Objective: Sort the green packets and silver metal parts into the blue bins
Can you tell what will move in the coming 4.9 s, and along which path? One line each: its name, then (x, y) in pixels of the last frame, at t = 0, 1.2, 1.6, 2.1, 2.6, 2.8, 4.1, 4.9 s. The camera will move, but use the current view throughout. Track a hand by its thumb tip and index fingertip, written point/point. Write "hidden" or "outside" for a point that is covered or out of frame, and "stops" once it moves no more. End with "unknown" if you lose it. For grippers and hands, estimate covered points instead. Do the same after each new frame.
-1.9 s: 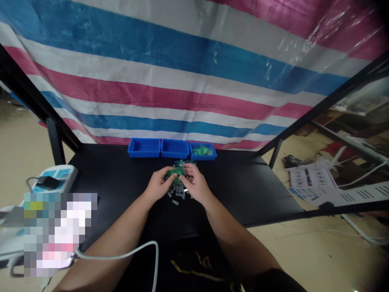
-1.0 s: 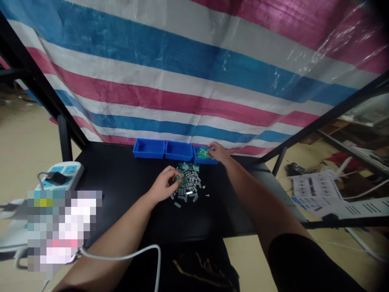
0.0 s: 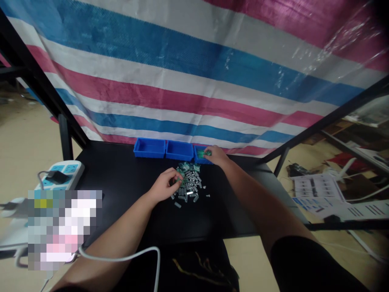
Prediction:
small green packet: (194, 168) (194, 168) (199, 169) (213, 166) (220, 175) (213, 174) (199, 182) (204, 153)
left hand: (181, 182)/(182, 181) (179, 182)/(180, 182) (178, 180)/(179, 180) (173, 174)/(174, 174) (174, 174)/(173, 173) (177, 176)/(177, 176) (186, 180)/(186, 184) (185, 180)/(183, 183)
right hand: (204, 156)/(204, 153) (204, 163)/(200, 162) (199, 173)/(196, 168) (213, 166)/(213, 165) (231, 170)/(231, 179) (217, 168)/(217, 175) (202, 180)/(211, 189) (206, 150)/(209, 152)

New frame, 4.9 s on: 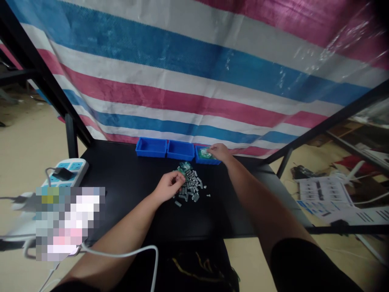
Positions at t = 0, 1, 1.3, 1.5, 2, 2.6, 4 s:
left hand: (185, 178)/(184, 182) (186, 180)/(186, 184) (186, 180)/(185, 183) (184, 178)/(183, 181) (181, 175)/(181, 178) (180, 170)/(177, 163) (182, 174)/(181, 175)
right hand: (207, 150)/(210, 152) (194, 164)/(196, 153) (196, 165)/(198, 152) (196, 166)/(192, 158) (192, 169)/(188, 167) (194, 167)/(198, 165) (186, 173)/(186, 173)

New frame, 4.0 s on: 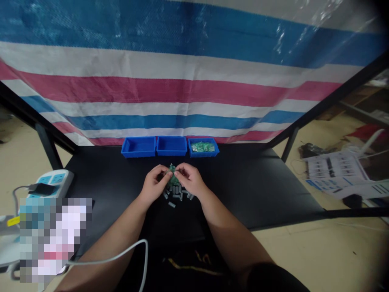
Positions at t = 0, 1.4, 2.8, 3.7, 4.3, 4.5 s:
small green packet: (173, 170) (175, 173) (176, 172) (175, 173) (202, 144) (200, 146)
right hand: (176, 172)/(177, 172) (178, 173)/(180, 171) (180, 181)/(181, 181) (178, 173)/(180, 169) (207, 142)/(209, 141) (207, 144)/(205, 137)

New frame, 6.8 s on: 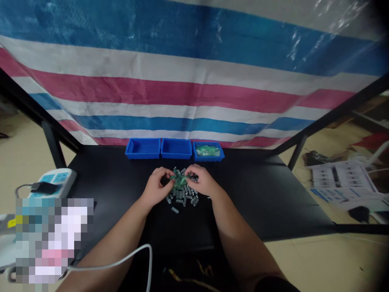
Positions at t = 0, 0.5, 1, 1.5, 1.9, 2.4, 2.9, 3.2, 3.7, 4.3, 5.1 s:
small green packet: (180, 180) (181, 181) (180, 180) (188, 189) (208, 160) (209, 151) (207, 150) (205, 151) (209, 151) stops
left hand: (173, 179)/(174, 176) (178, 182)/(178, 180) (177, 179)/(176, 174) (179, 187)/(175, 173) (178, 183)/(176, 179) (179, 184)/(177, 180) (178, 185)/(176, 180) (178, 184)/(177, 180) (167, 172)/(167, 172) (169, 178)/(169, 175) (176, 181)/(174, 177)
right hand: (188, 179)/(186, 178) (186, 180)/(184, 179) (182, 177)/(181, 179) (187, 183)/(188, 183) (214, 158)/(218, 161) (221, 151)/(215, 149) (212, 155)/(210, 153) (208, 155)/(208, 150) (194, 168)/(191, 163) (176, 189)/(175, 182) (182, 177)/(181, 177)

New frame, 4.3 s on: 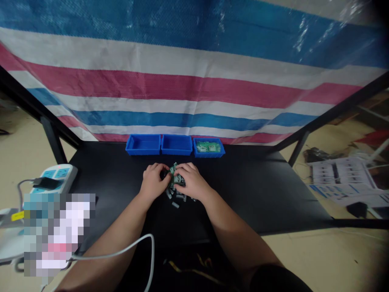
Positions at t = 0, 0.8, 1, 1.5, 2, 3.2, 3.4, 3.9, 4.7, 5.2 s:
small green packet: (173, 173) (178, 173) (179, 172) (202, 162) (217, 145) (209, 147) stops
left hand: (169, 174)/(169, 171) (176, 176)/(174, 173) (177, 178)/(174, 172) (167, 169)/(167, 168) (168, 170)/(167, 168) (173, 177)/(170, 168) (172, 177)/(170, 168) (171, 177)/(169, 171) (171, 177)/(170, 172) (170, 174)/(171, 171)
right hand: (176, 185)/(175, 177) (182, 173)/(181, 173) (180, 177)/(182, 176) (204, 162)/(206, 165) (224, 146)/(225, 147) (211, 154)/(210, 154) (211, 154)/(210, 154) (211, 155)/(210, 156) (210, 156)/(208, 157) (207, 156)/(205, 157)

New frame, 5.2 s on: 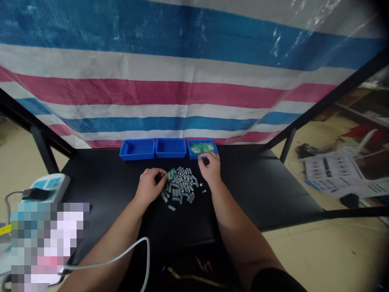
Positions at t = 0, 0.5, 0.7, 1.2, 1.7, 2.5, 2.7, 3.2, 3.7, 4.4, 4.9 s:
small green packet: (171, 174) (173, 172) (172, 172) (171, 176) (196, 156) (199, 148) (200, 148) (197, 147) (197, 148) (201, 148) (201, 148)
left hand: (165, 177)/(166, 175) (167, 176)/(169, 175) (169, 176)/(168, 170) (172, 179)/(171, 179) (170, 177)/(170, 177) (170, 180)/(172, 179) (170, 180)/(171, 180) (168, 179)/(169, 178) (160, 172)/(161, 172) (157, 172)/(157, 170) outside
right hand: (201, 157)/(199, 159) (175, 175)/(175, 171) (176, 174)/(176, 173) (175, 178)/(172, 177) (198, 158)/(198, 159) (195, 153)/(196, 149) (195, 153)/(195, 150) (189, 152)/(195, 141) (193, 152)/(196, 142) (207, 158)/(209, 152) (209, 156)/(210, 152)

